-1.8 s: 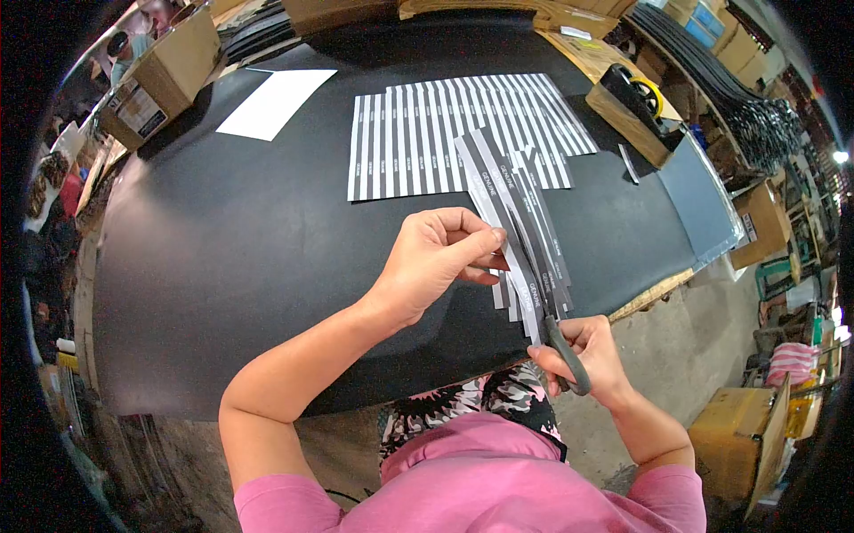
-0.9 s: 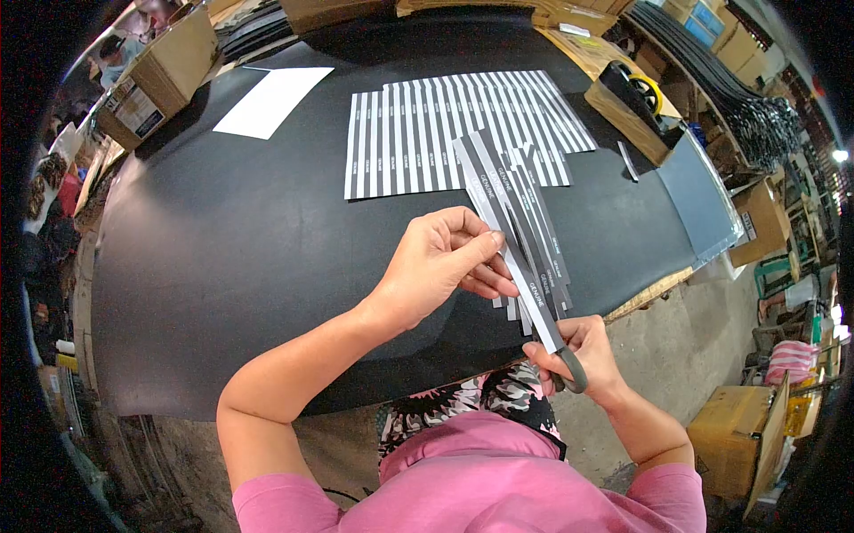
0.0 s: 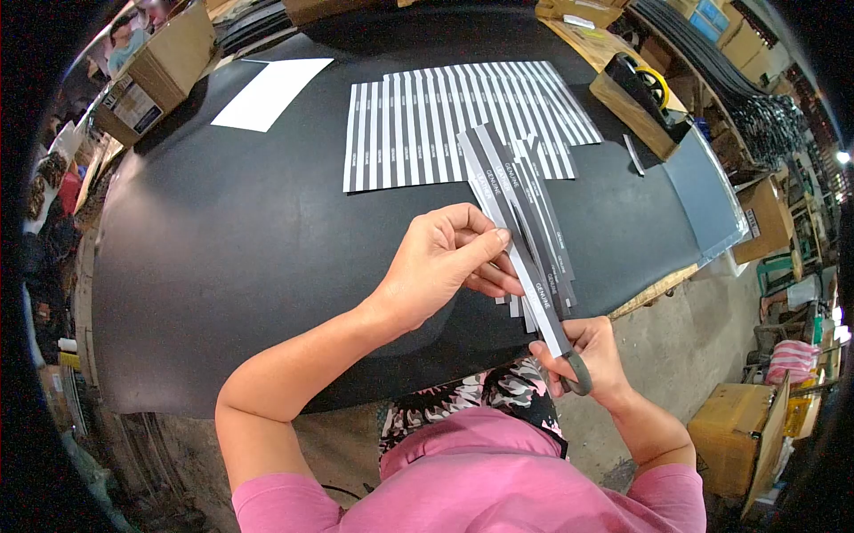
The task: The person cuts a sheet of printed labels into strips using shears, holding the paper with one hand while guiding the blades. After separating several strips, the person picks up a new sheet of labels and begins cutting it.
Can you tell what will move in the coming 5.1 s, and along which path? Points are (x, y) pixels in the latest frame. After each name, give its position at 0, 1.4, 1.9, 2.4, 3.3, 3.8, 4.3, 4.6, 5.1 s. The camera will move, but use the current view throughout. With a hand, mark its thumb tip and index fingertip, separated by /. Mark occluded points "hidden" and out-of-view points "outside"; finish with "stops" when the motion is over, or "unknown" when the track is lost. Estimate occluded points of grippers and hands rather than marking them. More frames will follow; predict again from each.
dark-handled shears: (550, 306) (536, 293) (539, 292) (549, 295) (548, 301) (548, 304) (546, 306) (545, 289) (547, 291)
narrow black-and-white label strip: (512, 243) (501, 236) (508, 254) (524, 268) (524, 274) stops
left hand: (506, 229)/(500, 246) (480, 203)/(479, 215) (493, 218)/(488, 228) (503, 237)/(503, 244) (506, 235)/(502, 247) (508, 235)/(504, 247) (490, 209)/(488, 219) stops
right hand: (533, 349)/(542, 360) (537, 352)/(541, 363) (545, 345)/(541, 359) (524, 345)/(527, 345) (523, 341)/(530, 348) (524, 342)/(529, 347) (526, 341)/(536, 352) (518, 334)/(527, 343) (520, 331)/(529, 342)

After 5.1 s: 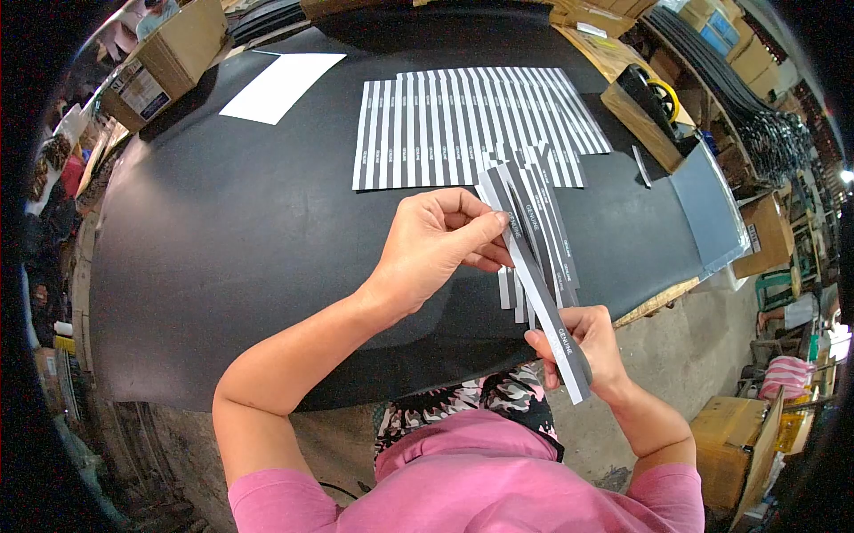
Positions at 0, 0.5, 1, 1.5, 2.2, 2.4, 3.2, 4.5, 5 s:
dark-handled shears: (554, 298) (554, 301) (554, 303) (545, 292) (541, 277) (544, 274) (559, 261) (628, 240) (633, 241)
striped label sheet: (438, 131) (438, 131) (438, 131) (438, 131) (438, 131) (438, 131) (438, 131) (439, 119) (401, 53)
left hand: (505, 214)/(498, 227) (504, 214)/(497, 228) (507, 217)/(499, 231) (484, 190)/(482, 202) (487, 196)/(485, 208) (487, 196)/(487, 209) (477, 186)/(473, 197) (383, 103)/(364, 103) (300, 44)/(305, 33)
right hand: (525, 337)/(533, 348) (529, 334)/(541, 350) (531, 336)/(545, 354) (521, 335)/(534, 347) (519, 314)/(536, 332) unknown

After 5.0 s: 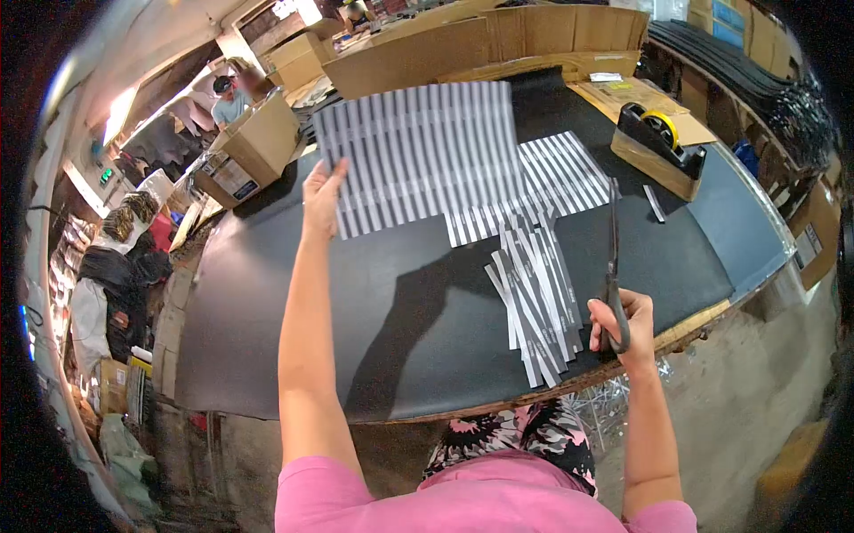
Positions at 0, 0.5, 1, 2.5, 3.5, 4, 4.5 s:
dark-handled shears: (612, 276) (625, 352) (593, 367) (588, 341) (587, 331) (587, 331) (583, 317)
striped label sheet: (420, 157) (458, 224) (461, 237) (465, 239) (459, 235) (459, 236) (452, 238)
left hand: (346, 164)/(348, 154) (346, 240)/(357, 233) (343, 253)/(353, 244) stops
right hand: (592, 301)/(596, 315) (596, 384)/(602, 385) (563, 398)/(573, 403) (562, 379)/(570, 381) (563, 364)/(576, 384) (566, 362)/(576, 385) (561, 351)/(570, 367)

